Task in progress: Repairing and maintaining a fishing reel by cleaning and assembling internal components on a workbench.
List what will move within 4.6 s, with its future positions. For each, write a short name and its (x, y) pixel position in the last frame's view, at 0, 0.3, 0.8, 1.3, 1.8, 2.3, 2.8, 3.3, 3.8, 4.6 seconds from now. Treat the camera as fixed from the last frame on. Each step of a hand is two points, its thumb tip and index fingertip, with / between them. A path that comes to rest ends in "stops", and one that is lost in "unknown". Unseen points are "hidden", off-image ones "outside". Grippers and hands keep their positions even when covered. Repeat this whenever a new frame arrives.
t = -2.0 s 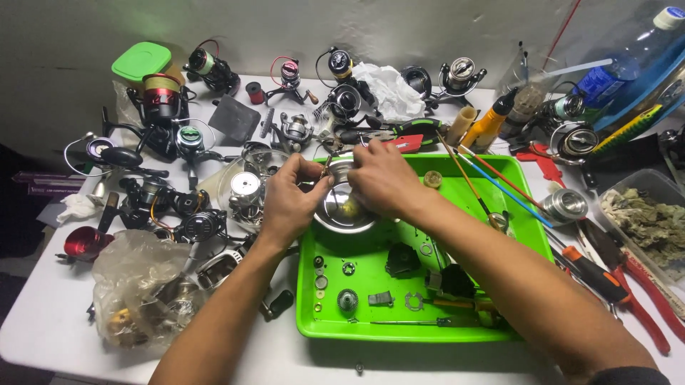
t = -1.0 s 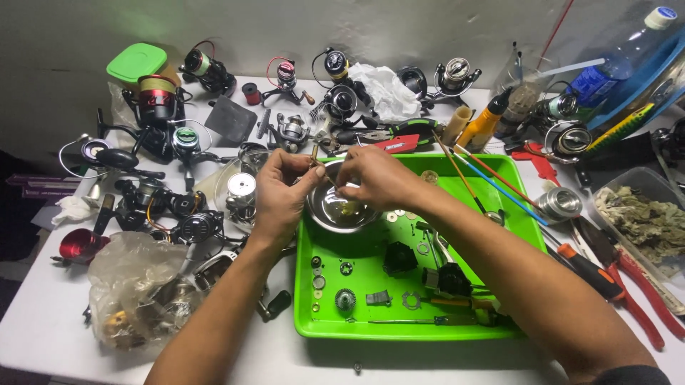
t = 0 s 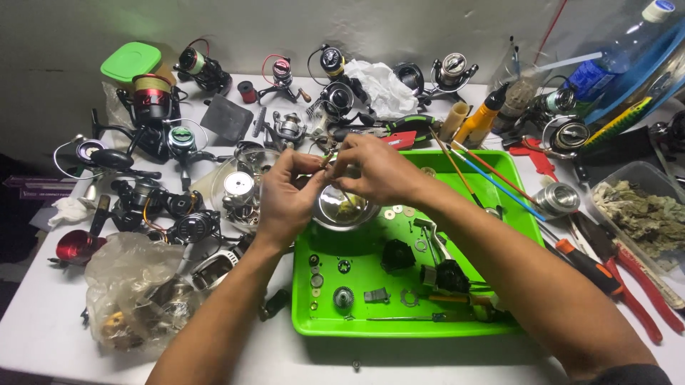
small brass pinion gear: (326, 160) (298, 147) (316, 154) (324, 162) (328, 167) (336, 170) (344, 169) (348, 170) (352, 171) (352, 182)
thin metal reel shaft: hidden hidden (335, 175) (361, 153) (360, 146) (360, 146) (351, 156) (355, 157) (362, 153) (356, 169)
left hand: (330, 172)/(319, 168) (300, 153)/(288, 155) (324, 165)/(308, 164) (334, 173)/(316, 172) (331, 179)/(317, 175) (340, 184)/(327, 179) (347, 181)/(343, 172) (350, 179)/(351, 174) (349, 181)/(348, 175) (355, 190)/(349, 182)
right hand: (338, 185)/(340, 179) (345, 178)/(347, 173) (352, 195)/(355, 190) (374, 147)/(369, 146) (386, 124)/(384, 122) (384, 122)/(384, 120) (357, 149)/(356, 144) (360, 144)/(357, 141) (369, 135)/(366, 134) (362, 150)/(361, 151)

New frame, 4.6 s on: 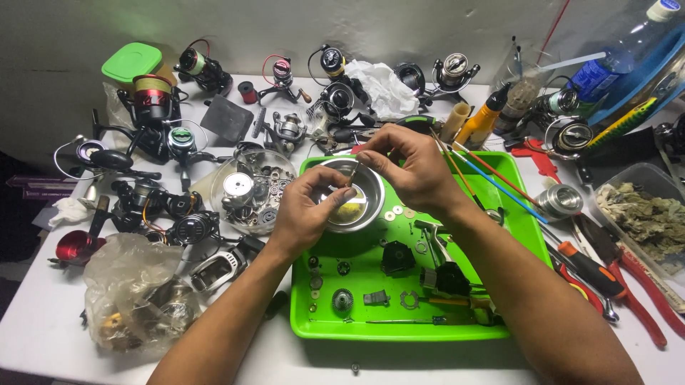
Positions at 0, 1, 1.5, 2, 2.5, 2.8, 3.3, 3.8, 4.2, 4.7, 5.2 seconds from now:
small brass pinion gear: (350, 184) (337, 179) (334, 175) (335, 176) (340, 182) (342, 186) (347, 188) (352, 189) (350, 188) (355, 190) (346, 194)
thin metal reel shaft: (354, 170) (361, 161) (360, 159) (355, 166) (363, 163) (366, 162) (360, 171) (367, 168) (355, 173) (364, 171) (349, 182)
left hand: (354, 191)/(348, 183) (333, 191)/(333, 180) (331, 188)/(327, 175) (330, 183)/(333, 185) (343, 193)/(336, 184) (341, 189)/(342, 186) (351, 199)/(347, 185) (350, 197)/(354, 186) (350, 202)/(349, 189) (345, 201)/(354, 191) (349, 204)/(344, 194)
right hand: (360, 152)/(359, 152) (385, 142)/(375, 137) (383, 144)/(374, 146) (375, 153)/(366, 157) (385, 142)/(381, 145) (390, 137)/(384, 141) (372, 153)/(368, 156) (391, 135)/(383, 135) (366, 165)/(358, 165) (378, 152)/(362, 151) (355, 175)/(346, 169)

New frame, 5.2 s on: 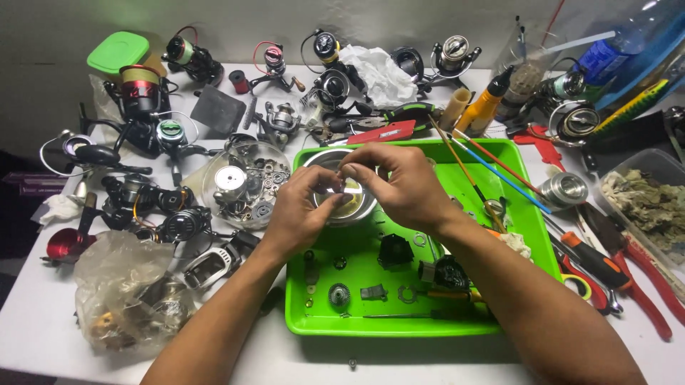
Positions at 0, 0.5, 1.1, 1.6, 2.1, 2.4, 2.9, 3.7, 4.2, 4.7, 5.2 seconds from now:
thin metal reel shaft: (342, 175) (349, 171) (357, 169) (351, 169) (343, 176) (355, 172) (342, 180) stops
right hand: (349, 167)/(339, 161) (358, 154)/(345, 151) (366, 149)/(353, 144) (355, 153)/(349, 150) (344, 179)/(340, 175) (361, 158)/(354, 153) (345, 177)/(340, 171) (351, 174)/(350, 172) (352, 173)/(346, 169) stops

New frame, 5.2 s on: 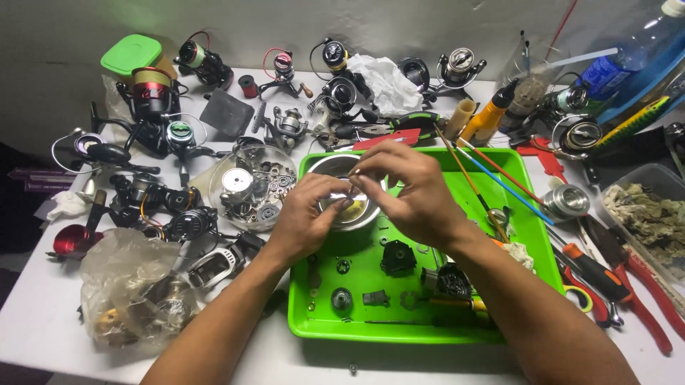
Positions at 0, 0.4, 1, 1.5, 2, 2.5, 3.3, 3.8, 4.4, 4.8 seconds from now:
left hand: (345, 200)/(354, 192) (344, 200)/(355, 190) (348, 201)/(355, 190) (345, 205)/(343, 200) (345, 202)/(351, 193) (344, 200)/(358, 191) (348, 206)/(345, 199) (345, 202)/(346, 197) (345, 199)/(352, 193) (345, 203)/(342, 198)
right hand: (359, 178)/(352, 175) (367, 166)/(360, 165) (351, 180)/(351, 182) (364, 165)/(367, 174) (353, 181)/(354, 180) (364, 162)/(355, 162) (348, 187)/(353, 188) (362, 164)/(359, 165) (360, 173)/(355, 169) (361, 167)/(367, 175)

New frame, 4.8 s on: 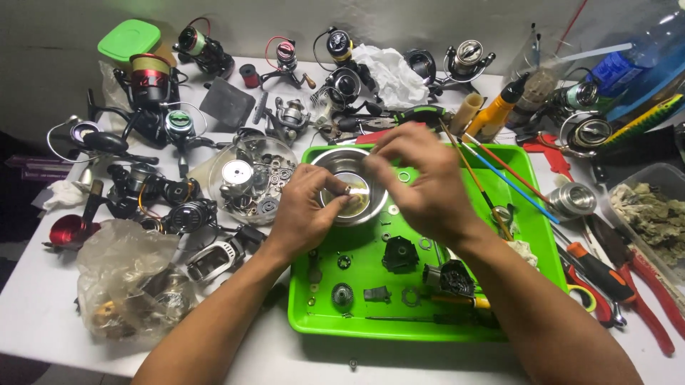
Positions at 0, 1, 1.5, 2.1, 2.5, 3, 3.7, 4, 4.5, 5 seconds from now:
thin metal reel shaft: (362, 171) (360, 177) (357, 178) (358, 176) (377, 159) (393, 147) (388, 151) (382, 155) (368, 158) (365, 162)
left hand: (348, 197)/(345, 192) (347, 191)/(347, 186) (347, 194)/(346, 186) (349, 195)/(348, 185) (349, 196)/(350, 186) (345, 187)/(347, 185) (348, 194)/(343, 192) (351, 184)/(347, 178) (346, 182)/(344, 177) (344, 185)/(342, 179)
right hand: (366, 161)/(373, 169) (376, 162)/(368, 159) (364, 168)/(362, 168) (362, 164)/(361, 163) (402, 129)/(396, 128) (402, 130)/(399, 131) (398, 132)/(394, 132) (381, 147)/(377, 142) (388, 146)/(379, 140) (383, 150)/(372, 146)

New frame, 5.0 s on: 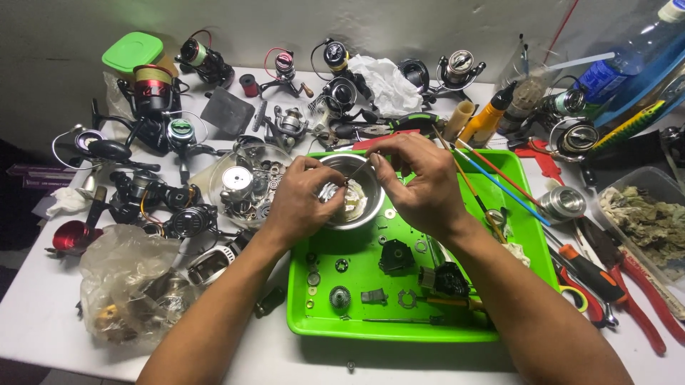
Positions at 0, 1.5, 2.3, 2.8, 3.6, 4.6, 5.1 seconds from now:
small brass pinion gear: hidden (345, 181) (350, 185) (343, 181) (336, 181) (337, 189) (351, 202)
thin metal reel shaft: (360, 167) (357, 169) (354, 176) (392, 142) hidden (351, 273) (351, 273)
crumpled stained white rag: (516, 255) (516, 255) (516, 255) (516, 255) (516, 255) (516, 255) (503, 290)
left hand: (340, 190)/(338, 184) (341, 185)/(349, 177) (351, 190)/(344, 185) (342, 186)/(341, 181) (335, 186)/(329, 186) (332, 194)/(338, 175) (342, 207)/(352, 188)
right hand: (376, 155)/(366, 152) (363, 160)/(357, 156) (355, 172)/(357, 169) (417, 122)/(413, 126) (371, 246)/(375, 241) (497, 261)/(499, 239) (505, 301)/(515, 294)

